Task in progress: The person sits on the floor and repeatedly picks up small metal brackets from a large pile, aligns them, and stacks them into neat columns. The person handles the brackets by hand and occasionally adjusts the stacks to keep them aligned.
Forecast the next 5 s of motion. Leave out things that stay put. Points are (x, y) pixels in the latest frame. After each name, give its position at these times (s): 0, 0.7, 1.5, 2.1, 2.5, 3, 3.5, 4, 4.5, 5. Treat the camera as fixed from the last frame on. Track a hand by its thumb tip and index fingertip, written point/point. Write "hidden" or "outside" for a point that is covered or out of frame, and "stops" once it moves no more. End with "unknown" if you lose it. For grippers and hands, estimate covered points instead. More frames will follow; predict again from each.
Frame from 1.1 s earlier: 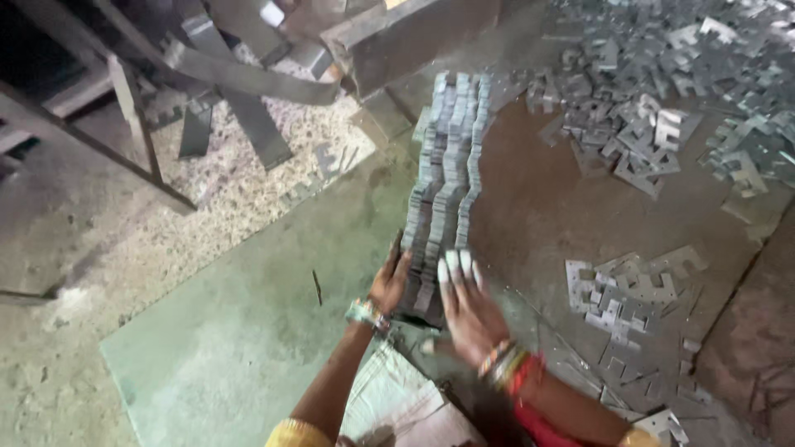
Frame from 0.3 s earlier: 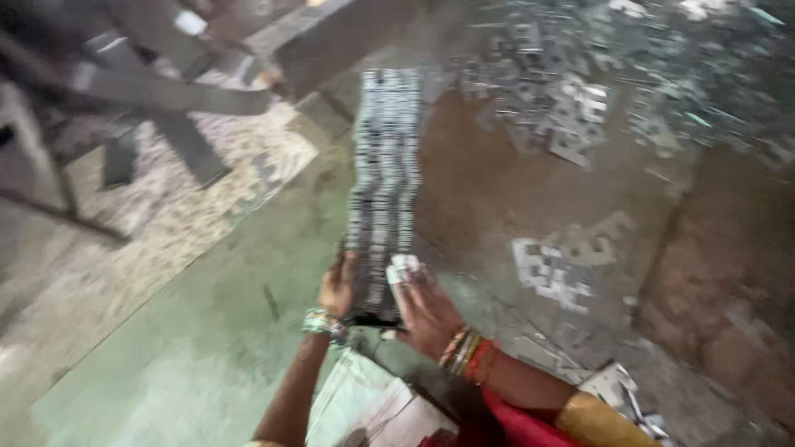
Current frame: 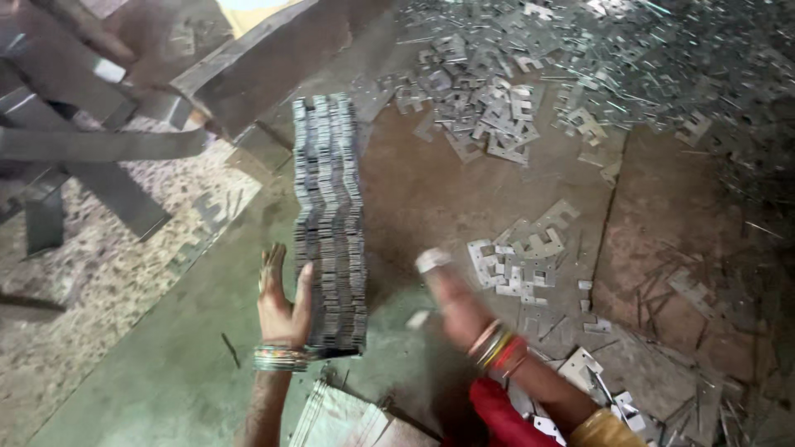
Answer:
small bunch of E-shaped metal brackets: (493, 264) (503, 254) (463, 267) (462, 275) (451, 274) (454, 285) (453, 287) (483, 282) (407, 302) (297, 329)
flat E-shaped metal bracket: hidden (528, 263) (528, 263) (528, 263) (493, 272) hidden hidden hidden hidden hidden
left hand: (308, 268)/(281, 249) (521, 266)/(478, 239) (471, 262)/(465, 263) (469, 264)/(468, 263) (445, 253)/(464, 263) (419, 255)/(460, 265) (436, 261)/(463, 269) (483, 290)/(479, 281) (508, 312)/(504, 271) (311, 345)/(311, 320)
right hand: (433, 315)/(437, 272) (588, 260)/(594, 248) (548, 261)/(536, 237) (536, 253)/(545, 236) (485, 295)/(498, 265) (517, 280)/(534, 274) (502, 285)/(491, 267) (499, 303)/(506, 270) (469, 301)/(463, 276) (472, 295)/(467, 276)

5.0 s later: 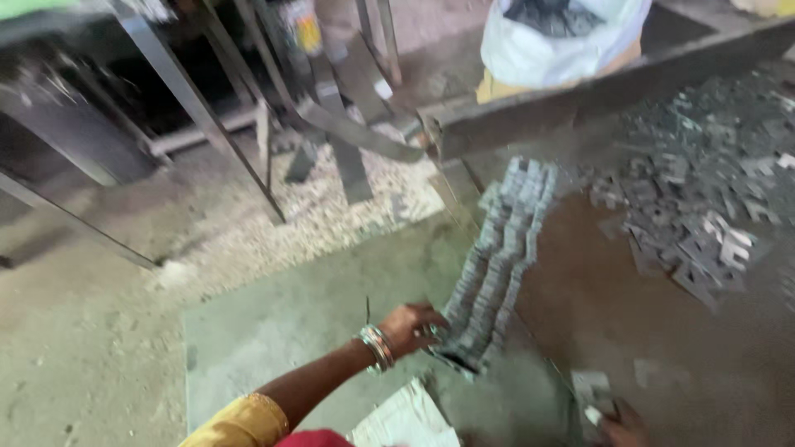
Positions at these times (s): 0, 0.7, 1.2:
small bunch of E-shaped metal brackets: (436, 329) (420, 319) (466, 340)
left hand: (439, 348)/(449, 329) (436, 322)/(437, 313) (456, 326)/(445, 307)
right hand: (593, 407)/(595, 385) (479, 377)/(479, 338) (501, 372)/(495, 341)

